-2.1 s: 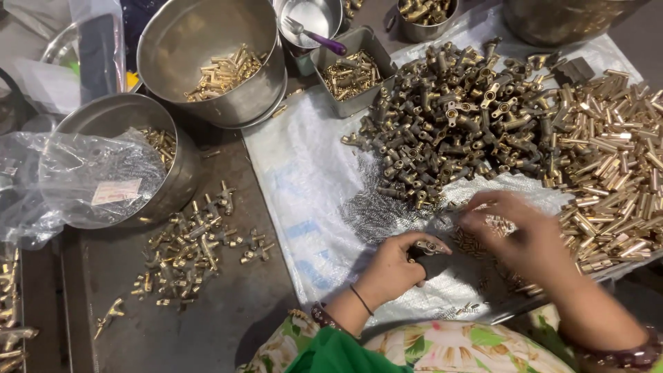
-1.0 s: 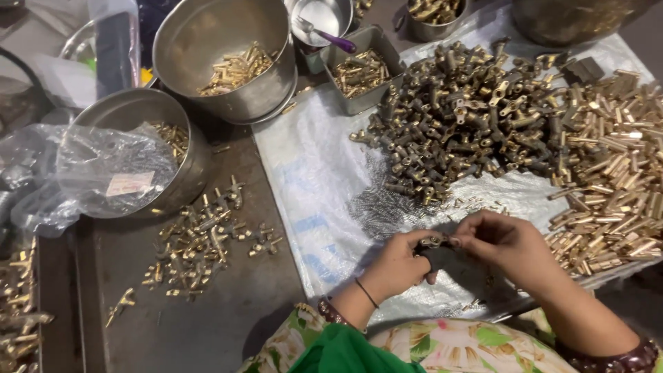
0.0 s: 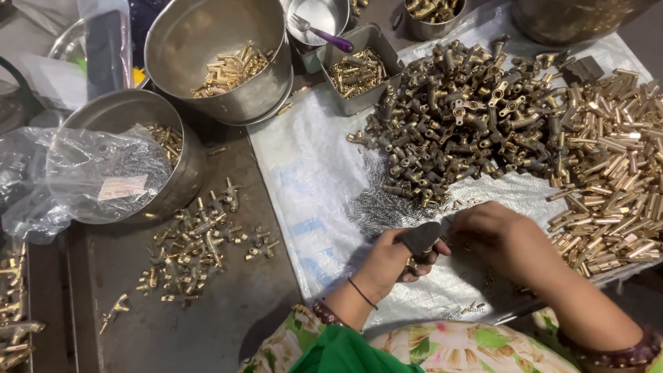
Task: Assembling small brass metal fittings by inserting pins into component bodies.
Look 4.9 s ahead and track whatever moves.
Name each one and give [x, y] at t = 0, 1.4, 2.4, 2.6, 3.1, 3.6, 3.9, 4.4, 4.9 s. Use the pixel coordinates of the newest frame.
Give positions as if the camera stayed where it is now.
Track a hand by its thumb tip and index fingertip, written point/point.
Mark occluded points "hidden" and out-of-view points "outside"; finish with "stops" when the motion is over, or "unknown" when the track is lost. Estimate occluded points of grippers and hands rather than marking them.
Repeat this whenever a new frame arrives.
brass fitting body: [413, 265] [413, 275] hidden hidden [421, 279] [418, 279] [418, 279] [418, 279] [409, 270]
brass fitting body: hidden [426, 195] [430, 245] [437, 245] [430, 239] [430, 244] [436, 246] [430, 245] [422, 248]
long brass pin: hidden hidden hidden hidden hidden [457, 235] [446, 235] [435, 241] hidden
left hand: [427, 235]/[442, 251] [435, 243]/[441, 269] [436, 266]/[451, 246] [437, 266]/[454, 248] [440, 255]/[455, 242] [435, 262]/[446, 246] [433, 265]/[448, 248] [431, 264]/[445, 249] [421, 228]/[436, 246]
right hand: [467, 238]/[458, 224] [429, 210]/[432, 191] [479, 218]/[476, 195] [474, 229]/[464, 210] [516, 209]/[517, 193] [465, 239]/[462, 226] [462, 234]/[451, 227] [449, 240]/[441, 234] [463, 242]/[450, 225]

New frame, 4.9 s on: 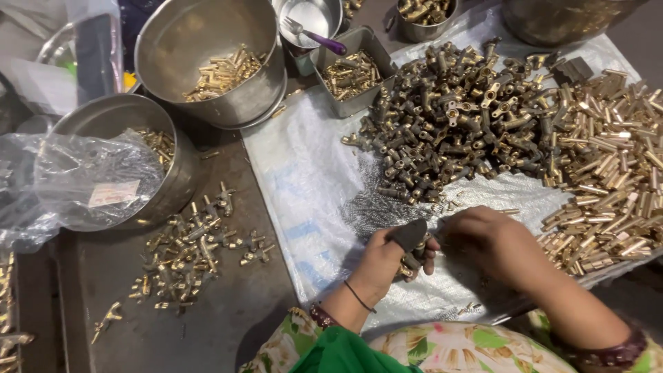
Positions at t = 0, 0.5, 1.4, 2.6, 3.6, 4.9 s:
brass fitting body: [406, 271] [404, 272] [390, 274] hidden hidden hidden
brass fitting body: hidden hidden hidden [404, 252] [426, 252] [421, 261]
left hand: [417, 229]/[433, 246] [405, 218]/[427, 244] [398, 241]/[416, 239] [405, 273]/[418, 254] [425, 275]/[449, 257] [423, 241]/[437, 256]
right hand: [459, 242]/[446, 225] [448, 241]/[439, 226] [440, 248]/[439, 239] [438, 252]/[428, 226] [515, 217]/[511, 202] [467, 235]/[457, 222]

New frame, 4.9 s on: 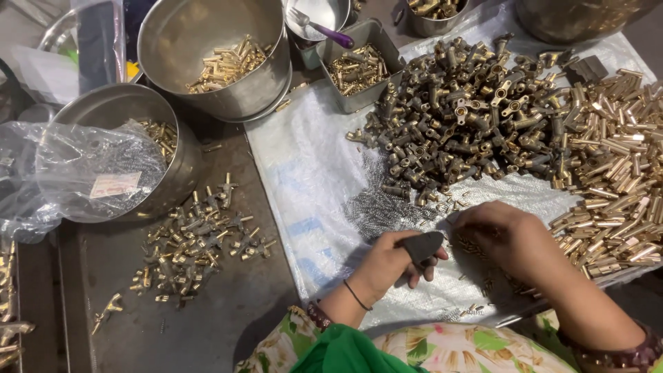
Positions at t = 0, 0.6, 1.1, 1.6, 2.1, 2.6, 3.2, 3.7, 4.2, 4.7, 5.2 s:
brass fitting body: [425, 261] [414, 250] [421, 258] hidden hidden hidden hidden hidden hidden hidden hidden
brass fitting body: hidden hidden hidden [513, 173] [466, 231] [433, 244] [435, 241] [440, 249] [426, 248] stops
left hand: [427, 241]/[440, 257] [406, 224]/[422, 247] [421, 235]/[429, 252] [422, 252]/[442, 255] [428, 265]/[449, 246] [434, 261]/[440, 226] [432, 267]/[448, 235] [439, 266]/[450, 246] [427, 268]/[443, 250] [426, 270]/[436, 246] [425, 271]/[436, 260]
right hand: [472, 237]/[462, 223] [439, 250]/[433, 238] [436, 257]/[437, 246] [515, 185]/[513, 168] [486, 222]/[483, 207] [463, 219]/[458, 203] [474, 226]/[463, 215] [464, 245]/[459, 235] [565, 217]/[569, 204] [450, 231]/[441, 226] [449, 244]/[441, 236]

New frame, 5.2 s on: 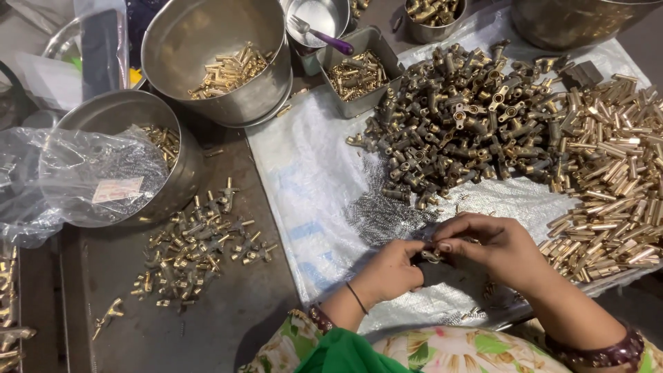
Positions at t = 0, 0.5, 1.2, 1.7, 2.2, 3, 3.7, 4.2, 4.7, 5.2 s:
brass fitting body: [431, 255] [426, 268] [417, 249] [416, 255] [412, 278] hidden hidden hidden hidden hidden
left hand: [425, 275]/[437, 263] [433, 250]/[443, 267] [409, 221]/[427, 252] [411, 231]/[425, 246] [427, 243]/[439, 263] [441, 257]/[445, 248] [433, 274]/[444, 260] [438, 265]/[453, 253] [434, 260]/[445, 244] [433, 266]/[443, 247]
right hand: [449, 248]/[441, 240] [495, 208]/[490, 195] [450, 228]/[452, 216] [432, 257]/[433, 245] [465, 214]/[460, 202] [474, 209]/[464, 195] [446, 257]/[444, 245] [555, 229]/[558, 211] [468, 231]/[461, 219] [462, 233]/[454, 221]

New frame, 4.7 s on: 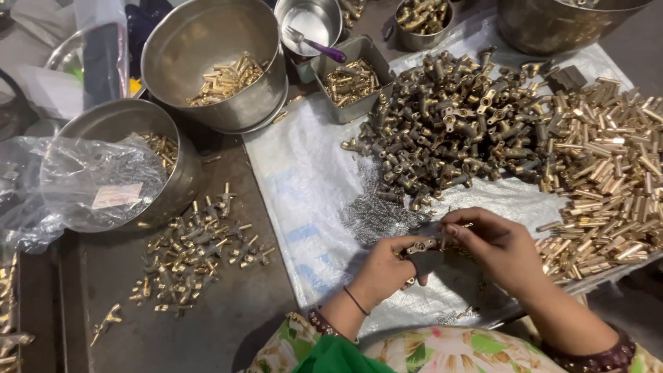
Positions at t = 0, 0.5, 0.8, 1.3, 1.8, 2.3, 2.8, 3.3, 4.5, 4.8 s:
brass fitting body: [421, 247] [420, 249] [422, 255] [411, 265] [408, 250] [409, 256] [284, 210] hidden hidden hidden
brass fitting body: hidden hidden hidden hidden hidden hidden hidden [473, 187] [419, 247] [415, 247]
long brass pin: [444, 239] [437, 234] [427, 247] hidden hidden hidden hidden hidden hidden hidden
left hand: [427, 259]/[438, 244] [427, 266]/[436, 246] [424, 275]/[434, 261] [418, 242]/[432, 258] [404, 225]/[422, 248] [408, 233]/[424, 245] [276, 197]/[290, 194] [397, 244]/[410, 225] [434, 269]/[442, 231] [422, 270]/[435, 235]
right hand: [460, 230]/[452, 218] [453, 231]/[446, 220] [441, 251]/[432, 233] [456, 231]/[452, 216] [441, 244]/[431, 230] [431, 259]/[424, 241] [468, 214]/[470, 201] [462, 201]/[467, 190] [471, 228]/[471, 214] [477, 225]/[480, 213]

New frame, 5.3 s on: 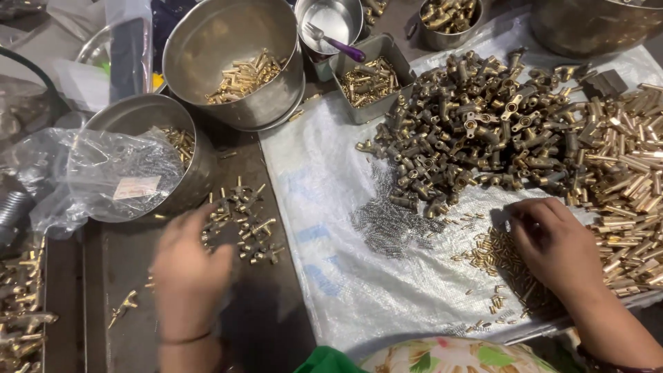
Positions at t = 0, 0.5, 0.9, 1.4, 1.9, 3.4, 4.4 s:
brass fitting body: [366, 147] [372, 137] [445, 246] [457, 258] [455, 263] [444, 269] [435, 260]
left hand: [223, 246]/[211, 206] [358, 146]/[366, 138] [439, 271]/[458, 245] [459, 282]/[481, 256] [458, 284]/[477, 266] [449, 258]/[463, 264] [435, 228]/[448, 252]
right hand: [514, 223]/[514, 208] [514, 219]/[517, 204] [493, 251]/[487, 239] [537, 229]/[543, 209] [560, 228]/[571, 216] [471, 262]/[467, 230] [459, 260]/[459, 246]

